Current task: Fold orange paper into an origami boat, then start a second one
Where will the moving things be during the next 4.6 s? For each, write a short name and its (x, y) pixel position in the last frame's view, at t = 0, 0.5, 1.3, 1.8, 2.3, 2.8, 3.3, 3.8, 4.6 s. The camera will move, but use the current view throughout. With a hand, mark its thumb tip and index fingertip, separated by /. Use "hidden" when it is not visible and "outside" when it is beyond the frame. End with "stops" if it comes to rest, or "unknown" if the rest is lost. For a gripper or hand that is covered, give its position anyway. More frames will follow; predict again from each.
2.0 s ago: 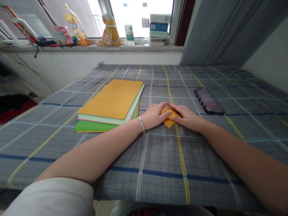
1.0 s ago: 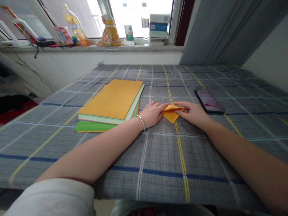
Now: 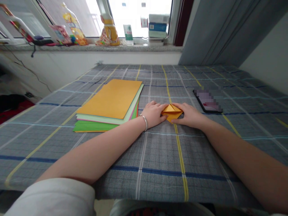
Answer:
left hand: (167, 116)/(168, 105) (165, 114)/(171, 108) (169, 115)/(171, 111) (170, 117)/(171, 108) (170, 117)/(170, 109) (168, 115)/(164, 113) (164, 117)/(160, 117) (165, 116)/(159, 119) (167, 110)/(165, 108)
right hand: (172, 120)/(171, 105) (178, 116)/(172, 114) (171, 116)/(171, 112) (169, 120)/(169, 108) (169, 119)/(170, 109) (174, 117)/(174, 114) (179, 119)/(177, 118) (180, 116)/(181, 119) (172, 111)/(170, 105)

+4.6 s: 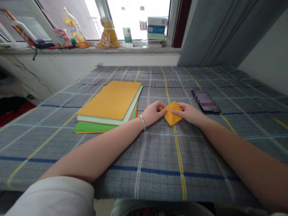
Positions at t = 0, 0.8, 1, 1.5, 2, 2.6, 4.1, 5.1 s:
folded orange origami paper: (173, 113) (171, 104) (170, 105) (175, 109) (173, 111) (170, 113) (170, 117) (171, 118)
left hand: (166, 111)/(164, 109) (165, 106)/(167, 105) (164, 105)/(166, 105) (168, 110)/(169, 108) (171, 113)/(170, 110) (172, 114)/(167, 112) (170, 113)/(170, 111) (170, 115)/(172, 113)
right hand: (171, 111)/(168, 106) (176, 102)/(178, 105) (176, 105)/(177, 108) (175, 104)/(176, 103) (173, 111)/(173, 111) (172, 113)/(171, 114) (175, 110)/(170, 111) (174, 112)/(173, 114)

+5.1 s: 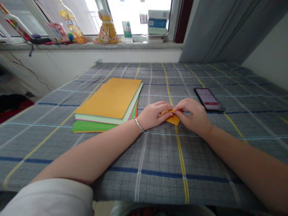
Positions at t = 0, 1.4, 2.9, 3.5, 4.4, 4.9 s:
folded orange origami paper: (173, 117) (171, 117) (171, 114) (170, 114) (171, 104) (171, 106)
left hand: (172, 114)/(174, 112) (172, 115)/(172, 112) (169, 118)/(169, 108) (173, 121)/(169, 107) (169, 105)/(171, 103) (173, 108)/(171, 107)
right hand: (176, 110)/(175, 113) (174, 112)/(175, 115) (171, 117)/(170, 109) (173, 113)/(169, 107) (175, 105)/(175, 104) (174, 107)/(173, 107)

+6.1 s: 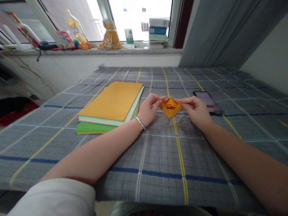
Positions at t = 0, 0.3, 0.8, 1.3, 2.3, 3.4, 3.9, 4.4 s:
folded orange origami paper: (171, 107) (171, 112) (172, 114) (173, 111) (172, 112) (171, 113) stops
left hand: (161, 101)/(161, 101) (162, 103)/(163, 100) (163, 105)/(163, 106) (161, 103)/(163, 104) (158, 105)/(155, 106) (157, 108)/(158, 109) (166, 114)/(158, 113) (161, 110)/(156, 113)
right hand: (181, 104)/(183, 105) (180, 107)/(179, 102) (182, 108)/(181, 108) (187, 107)/(185, 110) (181, 108)/(187, 111) (182, 110)/(187, 113) (180, 114)/(185, 115) (179, 111)/(182, 114)

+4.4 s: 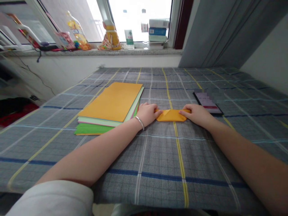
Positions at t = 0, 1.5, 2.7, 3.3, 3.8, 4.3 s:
folded orange origami paper: (171, 115) (173, 116) (174, 116) (173, 116) (173, 115) (171, 109)
left hand: (161, 111)/(156, 113) (165, 117)/(162, 112) (169, 120)/(165, 112) (162, 121)/(161, 111) (159, 118)/(160, 110) (159, 112)/(160, 109)
right hand: (179, 112)/(182, 115) (179, 120)/(178, 114) (176, 120)/(179, 113) (180, 122)/(182, 113) (184, 116)/(184, 113) (184, 115)/(183, 115)

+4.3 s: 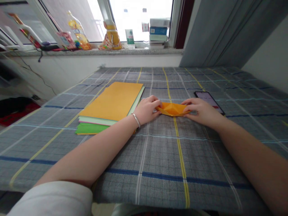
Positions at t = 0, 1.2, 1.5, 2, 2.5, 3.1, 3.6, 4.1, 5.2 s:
folded orange origami paper: (172, 109) (175, 114) (175, 114) (183, 101) (172, 102) (174, 99) (175, 101) (174, 100) (170, 108)
left hand: (160, 112)/(161, 108) (168, 118)/(167, 117) (169, 120)/(170, 118) (168, 103)/(170, 95) (167, 102)/(162, 95) (170, 103)/(170, 104) (170, 102)/(169, 105) (170, 101)/(168, 103) (161, 103)/(162, 97)
right hand: (185, 115)/(184, 115) (178, 116)/(177, 116) (178, 115)/(178, 116) (178, 103)/(175, 100) (192, 91)/(179, 98) (180, 105)/(175, 102) (179, 107)/(175, 105) (180, 104)/(175, 103) (179, 110)/(177, 108)

